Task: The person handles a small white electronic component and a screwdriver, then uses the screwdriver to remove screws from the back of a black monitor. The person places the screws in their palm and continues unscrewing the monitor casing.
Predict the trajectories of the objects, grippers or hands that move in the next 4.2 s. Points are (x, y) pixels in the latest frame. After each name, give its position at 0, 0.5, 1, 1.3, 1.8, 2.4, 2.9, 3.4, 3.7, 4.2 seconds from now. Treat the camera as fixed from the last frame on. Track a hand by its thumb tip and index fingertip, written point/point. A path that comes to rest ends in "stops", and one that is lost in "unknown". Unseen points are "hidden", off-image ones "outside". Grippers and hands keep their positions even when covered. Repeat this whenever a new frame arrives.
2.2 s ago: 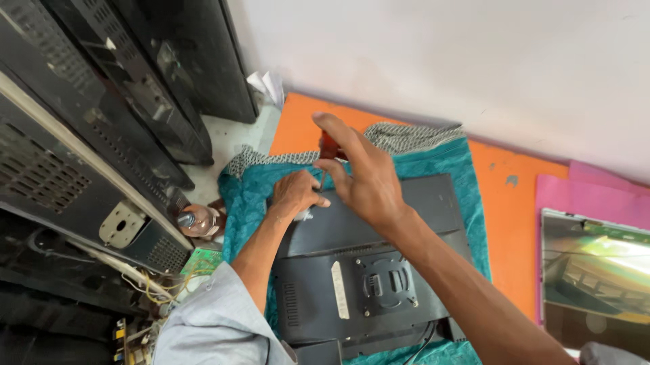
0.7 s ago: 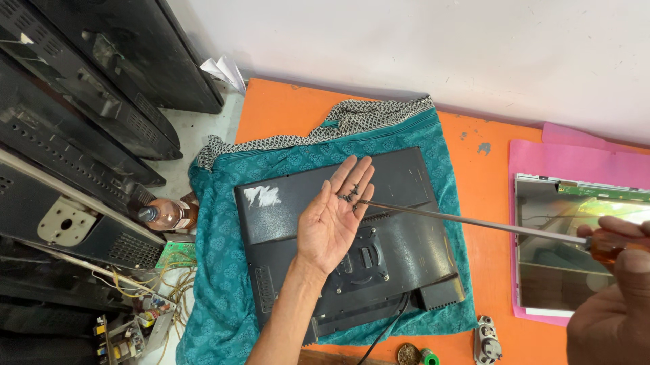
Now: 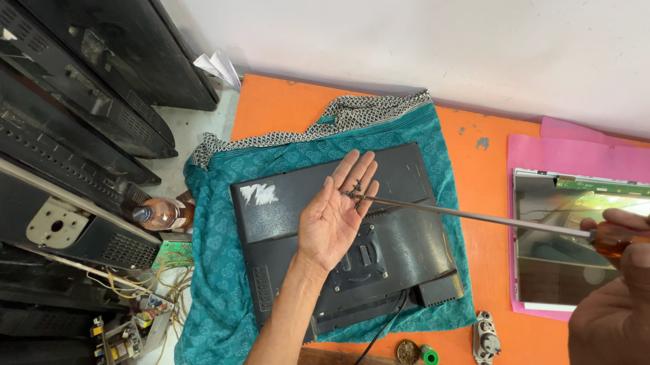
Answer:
long screwdriver with red handle: (554, 230) (567, 288) (411, 236) (395, 250) (420, 209) (389, 151) (382, 167) (481, 128) (463, 126) (442, 124)
handful of small black screws: (354, 192) (353, 194) (382, 216) (376, 225) hidden hidden hidden hidden hidden hidden
single small black screw: hidden hidden hidden hidden (390, 205) (372, 156) hidden hidden hidden hidden
left hand: (327, 176)/(357, 152) (329, 181)/(360, 157) (356, 197)/(396, 177) (356, 204)/(395, 188) (376, 208)/(379, 210) (366, 169)/(354, 159) (368, 174)/(357, 169) (367, 174)/(366, 159) stops
right hand: (633, 262)/(618, 246) (616, 259)/(615, 245) (392, 232)/(391, 209) (391, 249)/(383, 224) (399, 204)/(404, 196) (379, 156)/(383, 152) (376, 166)/(374, 157) (465, 134)/(490, 91) (463, 124)/(490, 106) (446, 126)/(490, 94)

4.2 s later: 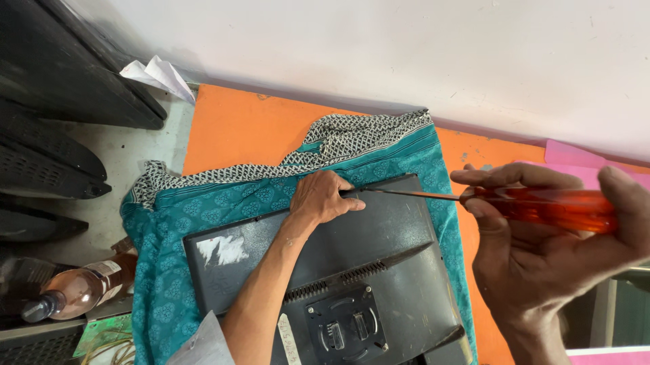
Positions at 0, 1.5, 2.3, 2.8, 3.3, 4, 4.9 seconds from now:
long screwdriver with red handle: (487, 200) (449, 179) (441, 171) (446, 167) (444, 168) (440, 168) (437, 172)
right hand: (484, 193)/(589, 185) (454, 187)/(518, 146) (445, 170)/(499, 136) (430, 164)/(497, 129) (436, 166)/(508, 127) (434, 163)/(505, 136) (431, 169)/(485, 135)

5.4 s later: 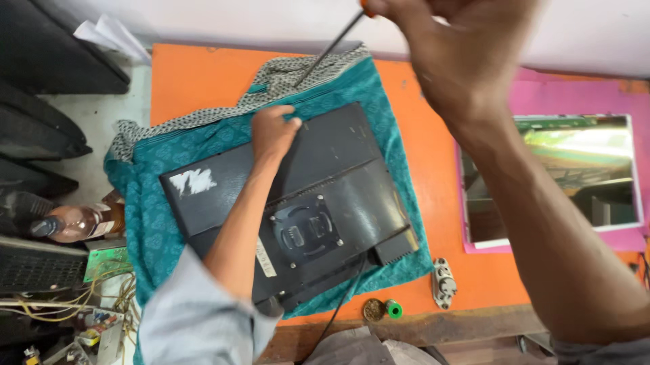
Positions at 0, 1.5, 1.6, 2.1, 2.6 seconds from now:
long screwdriver with red handle: (350, 25) (488, 322) (491, 329) (464, 346) outside
handful of small black screws: hidden (451, 322) (454, 323) (463, 333) hidden
left hand: (308, 111)/(298, 95) (397, 312)/(455, 265) (399, 313)/(459, 264) (419, 330)/(473, 276) (423, 318)/(429, 313)
right hand: (388, 1)/outside (457, 318)/(455, 305) (458, 322)/(456, 308) (446, 337)/(448, 317) (456, 355)/(459, 336)

